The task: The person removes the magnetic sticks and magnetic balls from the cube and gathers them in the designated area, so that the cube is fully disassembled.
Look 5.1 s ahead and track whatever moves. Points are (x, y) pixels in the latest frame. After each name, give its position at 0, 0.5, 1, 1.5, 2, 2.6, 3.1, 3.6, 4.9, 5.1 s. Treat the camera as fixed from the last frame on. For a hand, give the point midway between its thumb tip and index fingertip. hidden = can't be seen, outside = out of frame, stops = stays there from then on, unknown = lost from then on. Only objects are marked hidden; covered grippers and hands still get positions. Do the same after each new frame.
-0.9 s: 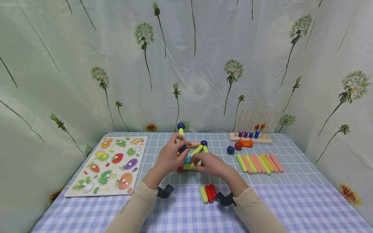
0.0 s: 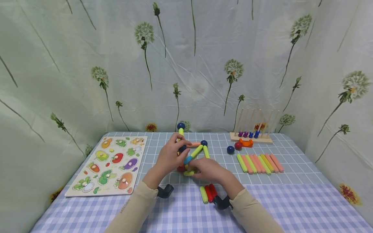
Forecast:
short lime green magnetic stick: (189, 173) (195, 166) (212, 162) (222, 168) (225, 179) (217, 181) (217, 181) (218, 184) (216, 187) (216, 187)
dark blue magnetic ball: (182, 149) (182, 149) (182, 149) (182, 149) (182, 149) (182, 149) (182, 149) (182, 149) (186, 150) (190, 152)
right hand: (188, 177) (194, 167) (210, 163) (220, 167) (220, 175) (214, 176) (213, 174) (213, 179) (208, 165) (210, 163)

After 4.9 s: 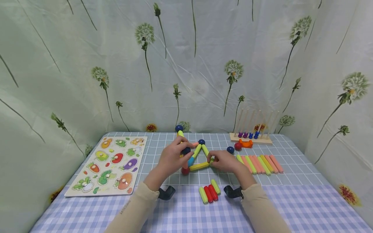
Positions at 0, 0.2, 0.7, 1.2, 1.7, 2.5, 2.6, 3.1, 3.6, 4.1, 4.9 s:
dark blue magnetic ball: (186, 151) (190, 152) (191, 151) (191, 151) (204, 149) (215, 144) (215, 144) (215, 145) (213, 147) (213, 147) (216, 139)
dark blue magnetic ball: (179, 129) (179, 130) (179, 131) (179, 130) (177, 135) (182, 146) (182, 146) (182, 147) stops
long pink magnetic stick: hidden (189, 164) (191, 162) (191, 162) (203, 161) (212, 155) stops
long yellow magnetic stick: hidden hidden (185, 151) (185, 151) (194, 153) (202, 154) stops
long lime green magnetic stick: (181, 135) (183, 136) (185, 140) (185, 140) (191, 142) (198, 145) stops
short pink magnetic stick: hidden hidden (179, 151) (179, 151) (182, 155) (189, 163) stops
left hand: (192, 152) (195, 153) (174, 138) (174, 149) (178, 153) (182, 166) (182, 166) (186, 150) stops
right hand: (208, 165) (210, 163) (209, 163) (207, 164) (206, 163) (209, 162) (209, 160) (209, 148) (208, 149) (207, 149) (209, 140)

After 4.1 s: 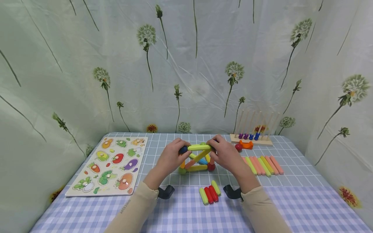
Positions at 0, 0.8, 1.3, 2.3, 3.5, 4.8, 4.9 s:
dark blue magnetic ball: (214, 148) (217, 140) (229, 140) (244, 150) (250, 153) stops
long pink magnetic stick: (212, 160) (212, 160) (212, 160) (212, 160) (220, 158) (239, 168) (239, 168)
right hand: (207, 150) (210, 140) (225, 140) (245, 151) (220, 154) (222, 152) (216, 152)

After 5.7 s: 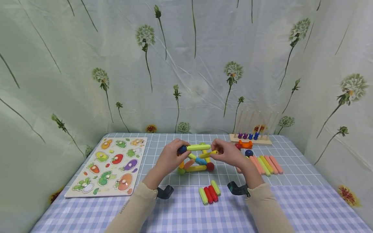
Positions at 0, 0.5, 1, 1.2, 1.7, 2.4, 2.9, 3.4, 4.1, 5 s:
long yellow magnetic stick: (209, 154) (226, 161) (229, 164) (231, 165) (233, 166) stops
long lime green magnetic stick: (199, 148) (198, 148) (199, 147) (199, 147) (198, 148) (198, 148) (199, 148) (199, 148) (217, 148) (223, 162)
right hand: (210, 155) (221, 154) (225, 156) (223, 159) (225, 158) (208, 148) (206, 151) (207, 151) (215, 143) (217, 156)

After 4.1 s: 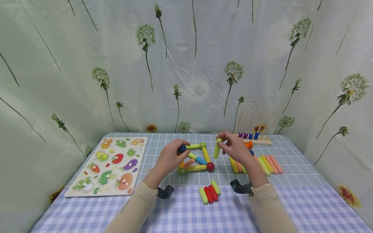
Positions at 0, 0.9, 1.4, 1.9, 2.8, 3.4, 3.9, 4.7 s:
long lime green magnetic stick: (217, 148) (224, 161) (226, 163) (226, 159) stops
left hand: (188, 150) (188, 150) (189, 150) (189, 150) (187, 158) (184, 168) (183, 171) (187, 172)
right hand: (215, 142) (217, 156) (219, 160) (218, 157) (204, 164) (204, 165) (205, 165) (194, 167)

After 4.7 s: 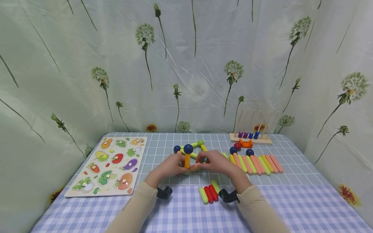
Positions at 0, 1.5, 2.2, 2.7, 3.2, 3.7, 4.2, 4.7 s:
dark blue magnetic ball: (188, 149) (199, 150) (199, 150) (204, 148) (212, 146) (215, 145) stops
short pink magnetic stick: (195, 167) (224, 182) (220, 184) stops
left hand: (187, 172) (187, 160) (185, 163) (181, 163) (182, 167) (184, 169) stops
right hand: (194, 167) (217, 179) (210, 171) (208, 167) (209, 163) (213, 154) (208, 144) (208, 146)

